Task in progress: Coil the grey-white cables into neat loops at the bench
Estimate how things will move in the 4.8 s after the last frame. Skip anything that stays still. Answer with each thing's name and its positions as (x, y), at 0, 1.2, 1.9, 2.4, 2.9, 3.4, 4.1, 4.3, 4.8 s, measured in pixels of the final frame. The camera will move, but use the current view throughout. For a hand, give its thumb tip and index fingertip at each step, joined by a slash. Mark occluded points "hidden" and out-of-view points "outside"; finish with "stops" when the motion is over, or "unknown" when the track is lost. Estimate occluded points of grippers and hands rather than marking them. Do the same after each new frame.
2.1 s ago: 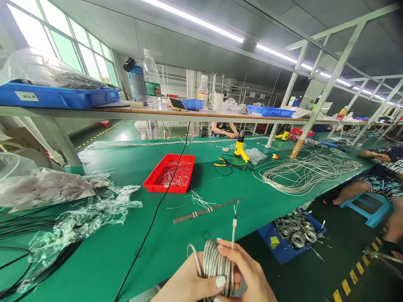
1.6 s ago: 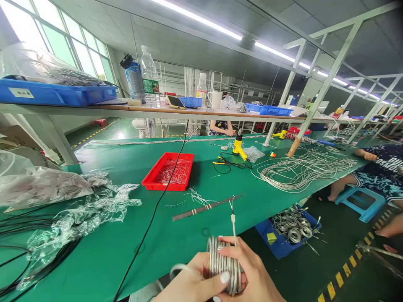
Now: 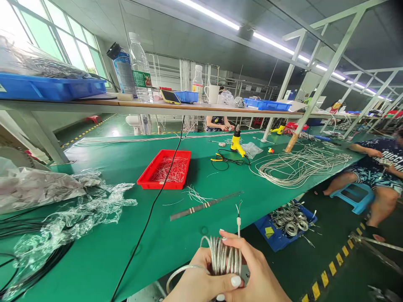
grey-white coiled cable: (225, 257) (223, 255) (229, 258) (231, 259) (228, 255) (225, 253) (226, 250) (226, 249) (227, 247)
left hand: (240, 281)/(226, 263) (235, 265)/(233, 259) (229, 252)/(232, 245) (230, 253)/(236, 269) (240, 264)/(232, 250) (241, 269)/(225, 255) (232, 265)/(236, 259) (224, 268)/(232, 269) (230, 256)/(231, 257)
right hand: (229, 290)/(223, 243) (220, 282)/(228, 249) unknown

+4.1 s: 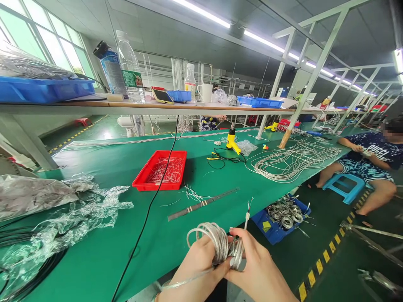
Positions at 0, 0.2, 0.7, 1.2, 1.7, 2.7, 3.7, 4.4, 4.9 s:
grey-white coiled cable: (223, 245) (223, 245) (224, 242) (228, 245) (232, 241) (230, 246) (237, 247) (240, 266) (244, 252)
left hand: (229, 259)/(233, 253) (222, 263)/(230, 263) (227, 251)/(228, 251) (225, 230)/(223, 239) (226, 230)/(224, 240) (250, 266)/(244, 265) (254, 268)/(251, 291) (266, 300)/(271, 297) (258, 265)/(269, 274)
right hand: (235, 263)/(230, 235) (237, 264)/(229, 233) (234, 262)/(229, 228) (235, 262)/(235, 236) (243, 252)/(250, 230) (223, 294)/(219, 245) (267, 233)/(229, 222) (242, 239)/(239, 250) unknown

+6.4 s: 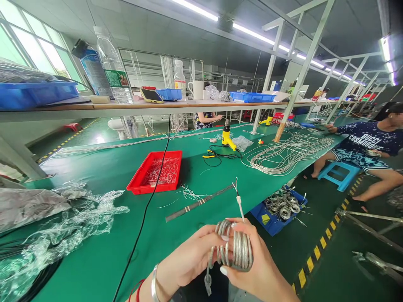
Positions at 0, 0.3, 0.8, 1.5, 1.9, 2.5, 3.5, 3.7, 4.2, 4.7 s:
grey-white coiled cable: (237, 248) (235, 245) (237, 246) (242, 245) (238, 245) (240, 240) (240, 243) (241, 241) (240, 245) (241, 241)
left hand: (232, 240)/(236, 239) (235, 234)/(233, 240) (246, 258)/(248, 263) (234, 256)/(254, 264) (239, 246)/(248, 259) (237, 238)/(241, 257) (238, 238)/(225, 239) (226, 224)/(231, 238) (235, 231)/(244, 247) (245, 248)/(248, 262)
right hand: (232, 267)/(232, 231) (234, 258)/(229, 232) (229, 268)/(236, 233) (228, 270)/(241, 229) (231, 272)/(233, 228) (230, 266)/(235, 225) (223, 261)/(240, 226) (224, 255)/(240, 226) (230, 268)/(235, 227) (226, 264)/(237, 227)

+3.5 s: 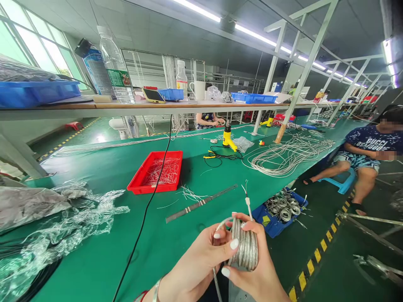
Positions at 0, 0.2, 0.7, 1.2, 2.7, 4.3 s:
grey-white coiled cable: (243, 246) (243, 244) (243, 248) (244, 244) (244, 241) (230, 231)
left hand: (241, 241)/(228, 242) (229, 226)/(233, 240) (238, 234)/(247, 250) (249, 252)/(252, 266) (238, 225)/(248, 234) (249, 239)/(244, 237)
right hand: (225, 264)/(242, 229) (226, 258)/(243, 228) (232, 271)/(237, 229) (228, 267)/(239, 229) (228, 267)/(240, 228) (230, 273)/(237, 212)

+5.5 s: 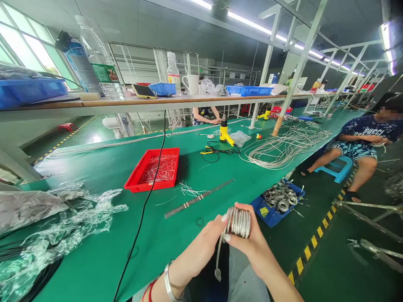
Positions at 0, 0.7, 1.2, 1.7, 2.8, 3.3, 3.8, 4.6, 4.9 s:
grey-white coiled cable: (239, 223) (239, 226) (241, 226) (237, 232) (219, 238) (218, 238) (203, 210) (207, 220) (214, 229)
right hand: (227, 238)/(236, 208) (230, 243)/(235, 209) (233, 246)/(236, 208) (225, 255)/(233, 214) (219, 256)/(214, 217) (234, 209)/(230, 211) (237, 216)/(235, 212) (236, 214)/(231, 212) (228, 214)/(219, 203)

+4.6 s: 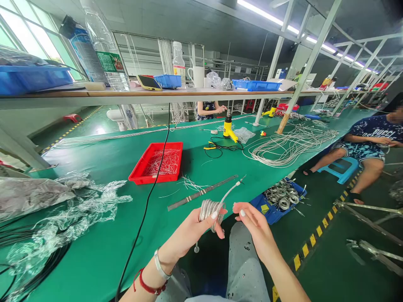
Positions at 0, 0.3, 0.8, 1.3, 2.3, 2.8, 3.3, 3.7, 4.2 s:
grey-white coiled cable: (212, 213) (218, 223) (220, 229) (186, 219) (169, 215) (191, 216) (195, 219) (181, 219) (190, 223)
thin white twist tie: hidden hidden hidden hidden (196, 176) (210, 165) (217, 170) (204, 211) (209, 235)
left hand: (219, 211)/(225, 233) (221, 213)/(223, 227) (229, 237)/(230, 235) (187, 205)/(177, 225) (166, 206)/(173, 214) (187, 207)/(189, 225) (190, 207)/(194, 223) (183, 215)/(182, 221) (193, 227)/(193, 228)
right hand: (241, 209)/(235, 207) (232, 209)/(222, 198) (222, 207)/(219, 204) (218, 196)/(216, 201) (200, 179)/(199, 189) (190, 180)/(204, 185) (200, 179)/(210, 186) (215, 204)/(221, 215) (219, 238)/(225, 243)

